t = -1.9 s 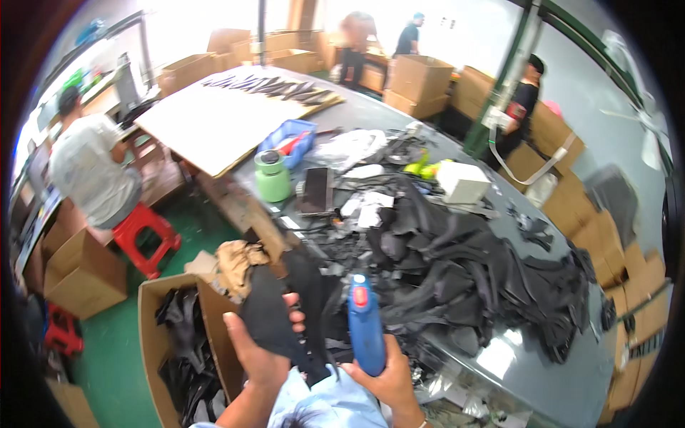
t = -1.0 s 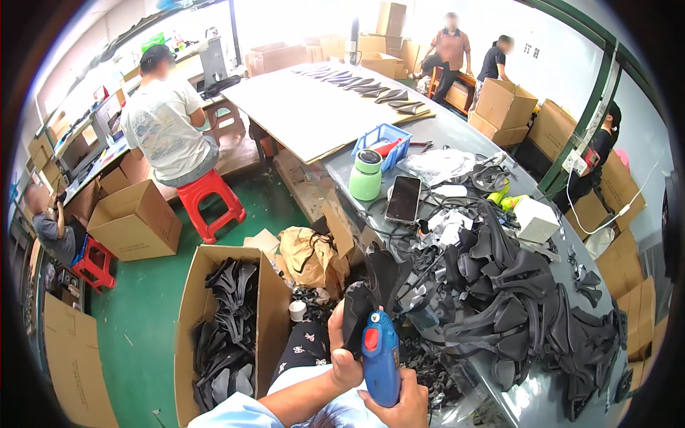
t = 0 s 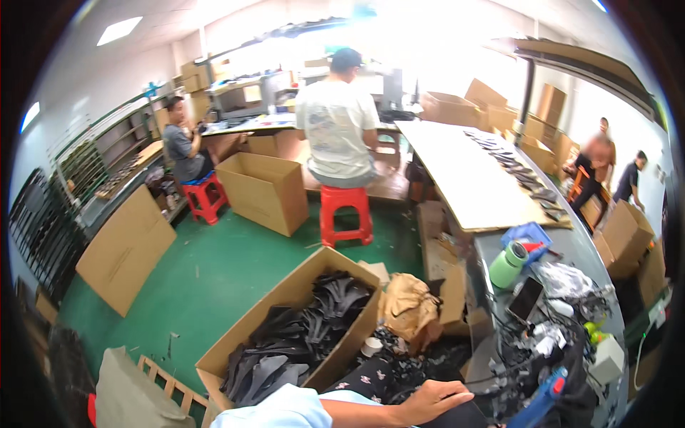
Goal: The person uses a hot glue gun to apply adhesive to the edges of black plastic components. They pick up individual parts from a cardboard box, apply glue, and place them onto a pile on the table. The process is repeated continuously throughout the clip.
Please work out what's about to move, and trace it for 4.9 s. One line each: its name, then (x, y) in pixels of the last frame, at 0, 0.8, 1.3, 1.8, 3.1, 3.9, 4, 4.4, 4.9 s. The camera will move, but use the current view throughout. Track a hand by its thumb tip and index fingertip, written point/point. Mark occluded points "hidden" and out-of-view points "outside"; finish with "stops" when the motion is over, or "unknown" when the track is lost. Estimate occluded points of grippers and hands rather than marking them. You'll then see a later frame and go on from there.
blue glue-gun-like tool with red button: (541, 400) (531, 412) (525, 411) (454, 411) (457, 413) (455, 415) (456, 416) (448, 418) (453, 419)
black forked plastic component: (455, 416) (419, 399) (422, 379) (420, 358) (421, 330) (418, 339) (426, 332) (468, 318) (448, 357)
left hand: (466, 398)/(465, 396) (457, 407)/(464, 413) (456, 377)/(477, 380) (434, 356)/(459, 332) (472, 354)/(476, 343) (471, 367)/(480, 354) (471, 369)/(480, 356) (457, 378)/(474, 370) (462, 398)/(471, 391)
right hand: outside/(524, 416) (486, 422)/(519, 413) (478, 425)/(504, 417) outside/(456, 423) outside/(466, 426) outside/(461, 427) outside/(463, 427) outside outside

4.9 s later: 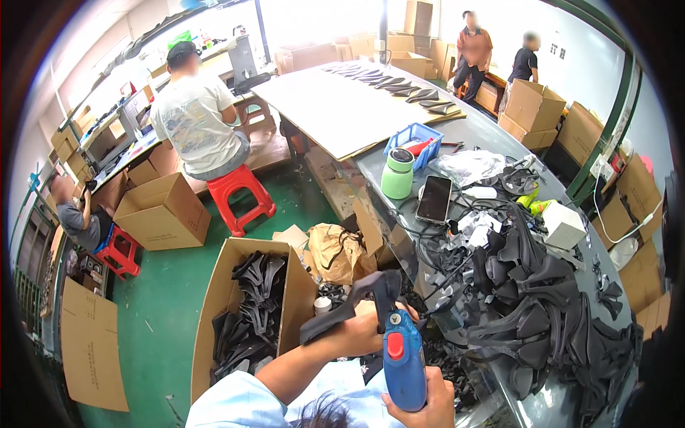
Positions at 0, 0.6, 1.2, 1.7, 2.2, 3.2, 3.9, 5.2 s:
black forked plastic component: (366, 296) (373, 303) (323, 320) (305, 312) (299, 263) (335, 278) (344, 304) (368, 317)
left hand: (405, 332)/(412, 321) (379, 314)/(416, 297) (363, 305)/(365, 278) (376, 316)/(385, 298) (366, 322)/(377, 312) (357, 278)/(352, 240) (365, 300)/(358, 276) (381, 334)/(401, 313)
right hand: (385, 403)/(412, 373) (378, 392)/(410, 362) (389, 395)/(420, 367) (396, 397)/(423, 368) (405, 398)/(424, 374) (397, 391)/(420, 367) stops

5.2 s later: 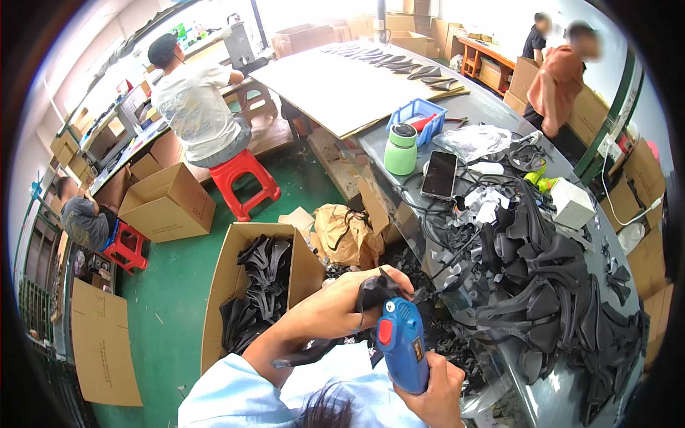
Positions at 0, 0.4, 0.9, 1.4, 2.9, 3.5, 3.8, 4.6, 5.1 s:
blue glue-gun-like tool with red button: (405, 346) (402, 346) (454, 303) (484, 298) (415, 340) (410, 345) (406, 346) (421, 341) (398, 347)
black forked plastic component: (370, 297) (376, 298) (353, 362) (381, 302) (315, 292) (319, 269) (312, 266) (238, 312) hidden
left hand: (384, 315)/(405, 292) (386, 318)/(403, 299) (408, 369)/(437, 339) (391, 308)/(410, 293) (366, 306)/(374, 283) (334, 283)/(355, 266) (350, 299)/(367, 279) (243, 312)/(246, 312) (333, 313)/(336, 314)
right hand: (399, 376)/(424, 356) (394, 382)/(420, 358) (419, 350)/(452, 327) (434, 336)/(465, 324) (393, 374)/(425, 352) (408, 378)/(430, 355) (405, 378)/(426, 356) (410, 375)/(430, 351) (390, 379)/(416, 362)

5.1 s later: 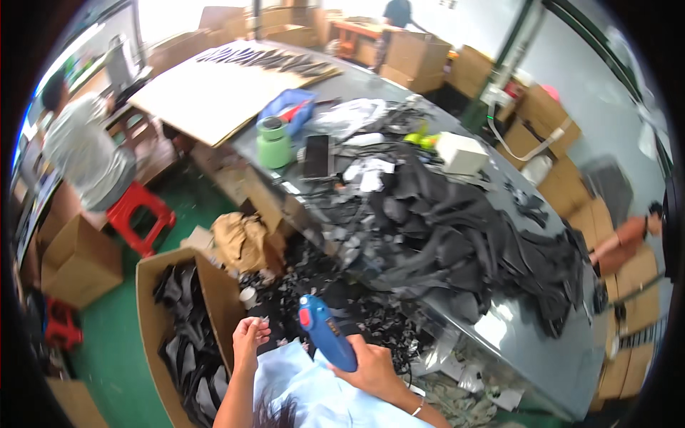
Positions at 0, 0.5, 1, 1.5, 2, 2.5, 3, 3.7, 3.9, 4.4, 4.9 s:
blue glue-gun-like tool with red button: (326, 334) (394, 336) (403, 307) (398, 302) (406, 300) (414, 295) (387, 281) (393, 281) (386, 285) (366, 300) (411, 287)
black forked plastic component: hidden hidden (437, 181) (453, 167) (384, 136) (343, 194) (347, 212) (338, 246) (327, 249) (304, 272) (342, 303)
left hand: (257, 320)/(260, 321) (442, 249)/(442, 246) (439, 217)/(448, 205) (436, 178)/(428, 164) (372, 133)/(374, 140) (338, 248)/(337, 229) (339, 308)/(355, 291) (350, 326)/(348, 322) (347, 332)/(342, 323) (260, 255)/(281, 246) (309, 292)/(335, 300)
right hand: (332, 366)/(349, 342) (381, 362)/(401, 346) (384, 349)/(406, 333) (378, 345)/(401, 329) (387, 342)/(409, 325) (383, 336)/(414, 313) (365, 321)/(396, 302) (370, 316)/(402, 296) (365, 319)/(396, 299) (350, 332)/(378, 309) (377, 317)/(405, 306)

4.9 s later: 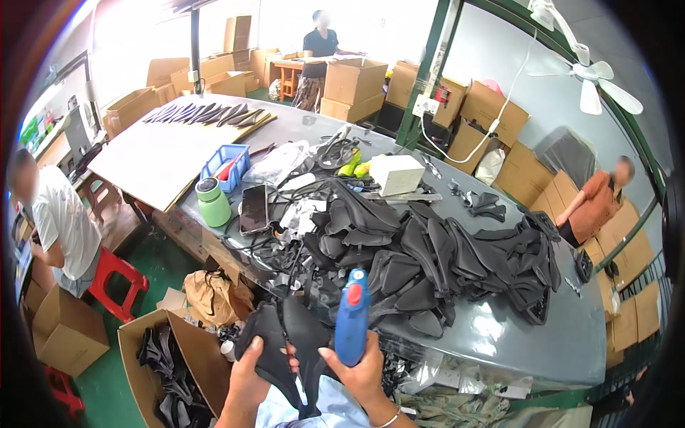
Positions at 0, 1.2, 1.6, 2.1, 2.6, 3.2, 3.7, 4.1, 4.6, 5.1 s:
blue glue-gun-like tool with red button: (352, 318) (372, 304) (361, 303) (357, 307) (352, 308) (345, 306) (344, 305) (343, 305) (348, 308) (335, 332)
black forked plastic component: (287, 345) (285, 357) (288, 352) (305, 335) (314, 344) (306, 340) (299, 338) (295, 336) (295, 344) (270, 334)
left hand: (253, 338)/(281, 342) (252, 337)/(291, 336) (241, 341)/(282, 339) (243, 329)/(283, 331) (245, 334)/(284, 341) (246, 336)/(271, 336) (242, 337)/(268, 329) (239, 336)/(265, 325) (239, 337)/(265, 327) (206, 328)/(258, 314)
right hand: (323, 351)/(351, 336) (346, 334)/(368, 307) (332, 338)/(357, 321) (339, 340)/(362, 324) (337, 342)/(358, 326) (328, 341)/(353, 322) (326, 339)/(352, 320) (326, 339)/(350, 323) (331, 343)/(352, 323) (317, 372)/(341, 347)

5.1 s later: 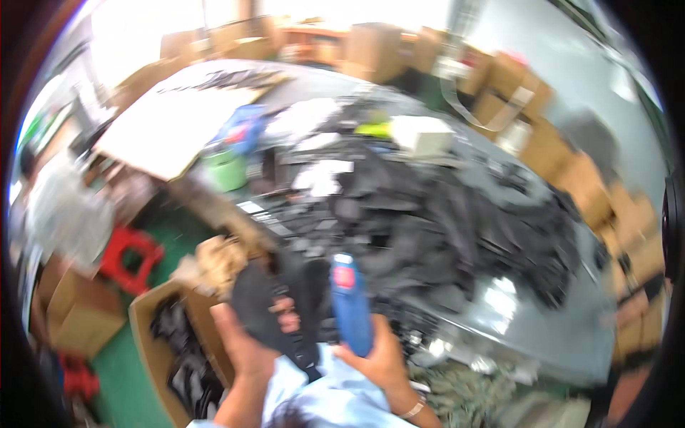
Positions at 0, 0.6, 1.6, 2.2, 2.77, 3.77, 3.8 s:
blue glue-gun-like tool with red button: (351, 305) (305, 345) (301, 342) (371, 251) (362, 262) (347, 265) (347, 265)
black forked plastic component: (280, 308) (246, 290) (265, 307) (303, 329) (254, 342) (236, 339) (236, 338)
left hand: (211, 306)/(268, 286) (231, 352)/(242, 297) (255, 365)/(262, 307) (282, 396)/(311, 378) (247, 336)/(278, 303) (256, 333)/(286, 313) (256, 331)/(286, 312)
right hand: (331, 349)/(358, 322) (308, 382)/(321, 351) (305, 380)/(320, 347) (336, 306)/(357, 282) (326, 313)/(352, 288) (317, 324)/(344, 299) (317, 325)/(345, 298)

